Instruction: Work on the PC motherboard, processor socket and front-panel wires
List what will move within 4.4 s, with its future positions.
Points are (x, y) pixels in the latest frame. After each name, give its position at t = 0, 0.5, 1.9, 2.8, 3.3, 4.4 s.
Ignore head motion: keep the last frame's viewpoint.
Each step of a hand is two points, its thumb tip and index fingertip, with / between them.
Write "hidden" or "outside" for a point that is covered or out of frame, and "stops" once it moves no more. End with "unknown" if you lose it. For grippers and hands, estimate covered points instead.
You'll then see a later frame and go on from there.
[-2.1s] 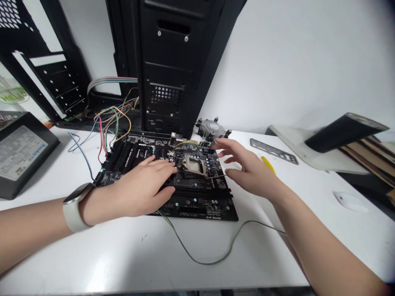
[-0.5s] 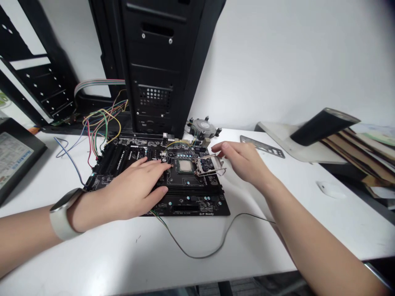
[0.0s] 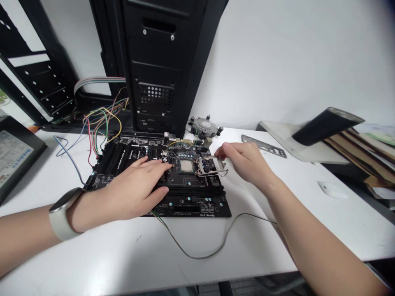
left hand: (164, 186)/(171, 168) (164, 183)/(172, 169) (101, 177)/(142, 158) (125, 192)/(134, 162) (142, 218)/(160, 189) (163, 178)/(153, 188)
right hand: (220, 144)/(217, 160) (221, 146)/(219, 155) (213, 162)/(225, 177) (210, 170)/(213, 181) unknown

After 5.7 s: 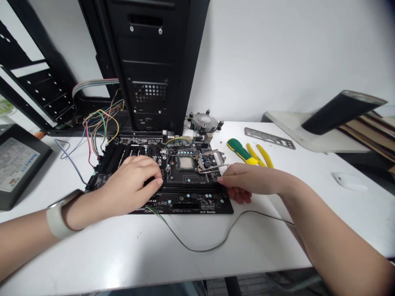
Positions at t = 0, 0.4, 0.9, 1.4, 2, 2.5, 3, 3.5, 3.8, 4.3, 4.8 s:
long green and white wire: (233, 224) (233, 224) (233, 224) (233, 224) (233, 224) (233, 224) (221, 245) (219, 259) (219, 260) (233, 251) (336, 215)
left hand: (162, 178)/(157, 185) (162, 181)/(158, 185) (156, 180)/(159, 184) (156, 180)/(159, 184) (157, 179)/(159, 183) (143, 173)/(149, 169) (145, 216)/(152, 177) (149, 208)/(157, 180) (149, 210)/(157, 179) (149, 210)/(156, 176) (148, 206)/(156, 176)
right hand: (213, 183)/(234, 198) (207, 181)/(236, 197) (211, 189)/(238, 198) (214, 187)/(238, 198) (216, 189)/(240, 200) (222, 165)/(248, 176) (146, 212)/(154, 207) (142, 205)/(148, 215) (144, 203)/(148, 215) (181, 164)/(180, 177) (355, 82)/(353, 86)

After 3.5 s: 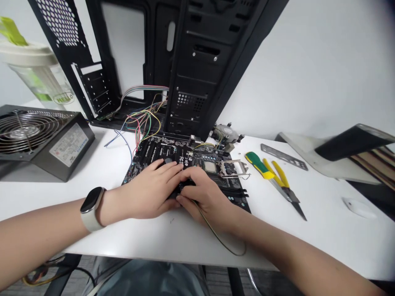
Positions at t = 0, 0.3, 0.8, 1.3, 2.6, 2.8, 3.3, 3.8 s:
long green and white wire: (244, 250) (246, 251) (270, 235) (351, 235) (328, 207) stops
right hand: (180, 195)/(183, 204) (181, 193)/(182, 204) (230, 163)/(227, 173) (375, 118)/(373, 121) (192, 153)/(193, 158) (190, 152)/(188, 156) (189, 150)/(187, 155) (188, 148)/(189, 155)

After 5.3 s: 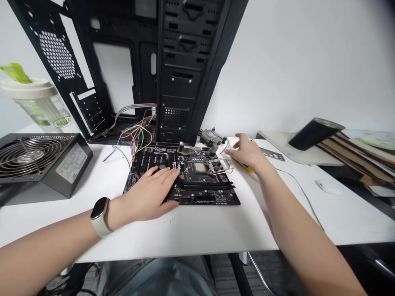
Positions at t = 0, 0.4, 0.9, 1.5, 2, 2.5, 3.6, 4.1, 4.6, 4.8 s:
left hand: (175, 199)/(179, 171) (163, 165)/(161, 144) (150, 155)/(163, 159) (165, 200)/(166, 177) (162, 197)/(169, 179) (144, 170)/(143, 170) (124, 163)/(115, 178) (153, 160)/(153, 167) (156, 164)/(155, 171) (157, 164)/(155, 171)
right hand: (224, 150)/(233, 136) (230, 138)/(231, 129) (183, 158)/(179, 156) (170, 192)/(167, 183) (170, 192)/(169, 188) (167, 204)/(168, 184) (169, 205)/(167, 184) (169, 169)/(164, 171) stops

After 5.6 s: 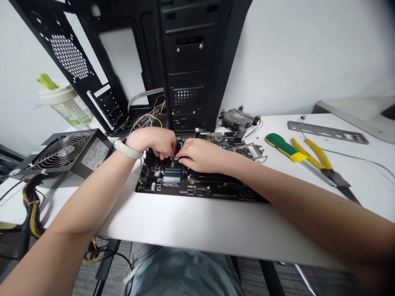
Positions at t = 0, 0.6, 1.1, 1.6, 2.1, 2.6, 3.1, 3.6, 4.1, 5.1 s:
silver coin cell battery: (175, 158) (175, 158) (175, 158) (176, 155) (183, 133) hidden hidden hidden hidden hidden
square CPU chip: (220, 156) (220, 156) (220, 156) (220, 156) (220, 156) (220, 156) (220, 156) (221, 156) (276, 121) (262, 144)
left hand: (168, 157)/(171, 161) (169, 157)/(171, 161) (169, 159)/(169, 161) (169, 159)/(168, 162) (165, 134)/(175, 131) (118, 142)/(124, 147) (124, 155)/(129, 159) (137, 165)/(142, 170) (140, 160)/(147, 163) (126, 151)/(130, 156)
right hand: (180, 160)/(176, 161) (181, 160)/(176, 161) (180, 157)/(178, 159) (175, 160)/(177, 158) (187, 136)/(183, 133) (271, 145)/(265, 146) (266, 148)/(261, 146) (218, 159)/(218, 157) (270, 124)/(273, 123) (264, 138)/(257, 141)

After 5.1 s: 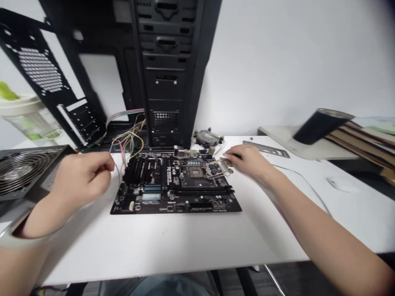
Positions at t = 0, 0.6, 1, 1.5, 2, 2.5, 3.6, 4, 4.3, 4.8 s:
blue and white front-panel wire: (116, 166) (110, 159) (113, 159) (113, 163) (114, 166) (114, 165) (97, 176) (106, 172) stops
left hand: (103, 170)/(107, 174) (112, 190)/(119, 194) (119, 185)/(119, 193) (120, 188)/(118, 194) (121, 185)/(122, 182) (121, 185)/(120, 183) (106, 195)/(109, 213) (99, 186)/(100, 196) (122, 178)/(123, 175) (121, 174)/(120, 177)
right hand: (229, 154)/(224, 157) (195, 170)/(188, 170) (129, 229)/(127, 197) (128, 232)/(128, 196) stops

